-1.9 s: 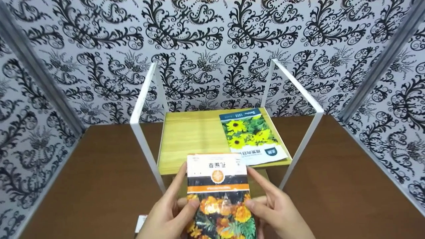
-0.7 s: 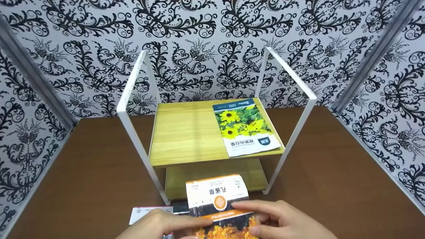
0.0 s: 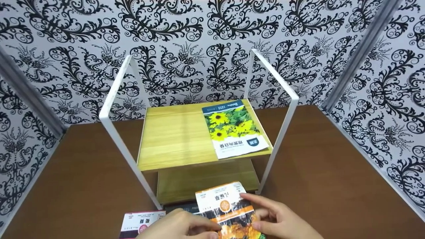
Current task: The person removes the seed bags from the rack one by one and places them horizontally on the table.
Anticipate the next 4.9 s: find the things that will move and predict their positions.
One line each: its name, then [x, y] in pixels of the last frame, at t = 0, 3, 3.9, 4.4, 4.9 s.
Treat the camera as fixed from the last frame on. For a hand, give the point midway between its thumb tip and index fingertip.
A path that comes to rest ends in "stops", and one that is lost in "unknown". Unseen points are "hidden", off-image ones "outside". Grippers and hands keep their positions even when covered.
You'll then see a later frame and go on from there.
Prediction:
orange marigold seed bag: [230, 223] [235, 237] stops
right hand: [250, 210] [254, 213] [263, 134] [255, 132] [247, 139]

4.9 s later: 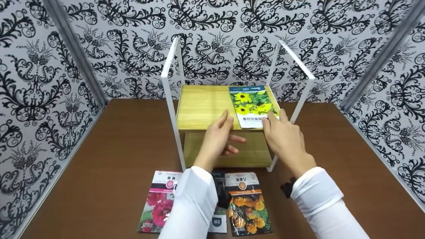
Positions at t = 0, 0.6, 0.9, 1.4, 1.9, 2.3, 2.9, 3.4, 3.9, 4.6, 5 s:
yellow sunflower seed bag: [254, 106] [257, 108] [253, 109] [251, 112] [247, 118] [246, 119] [246, 120] [247, 129] [245, 146] [244, 177] [246, 184]
left hand: [230, 115] [230, 119] [227, 118] [228, 117] [232, 119] [231, 122] [230, 124] [227, 133] [223, 151] [222, 186] [226, 196]
right hand: [267, 116] [270, 119] [268, 119] [265, 123] [263, 131] [262, 133] [262, 135] [272, 139] [273, 157] [273, 192] [275, 199]

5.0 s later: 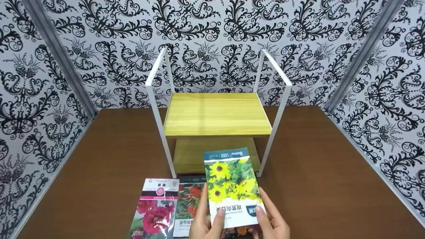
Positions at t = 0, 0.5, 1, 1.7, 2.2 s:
yellow sunflower seed bag: [234, 187] [242, 190] [259, 193] [277, 199] [278, 200]
left hand: [214, 198] [226, 205] [244, 212] [265, 222] [266, 222]
right hand: [261, 199] [268, 206] [285, 211] [303, 217] [301, 220]

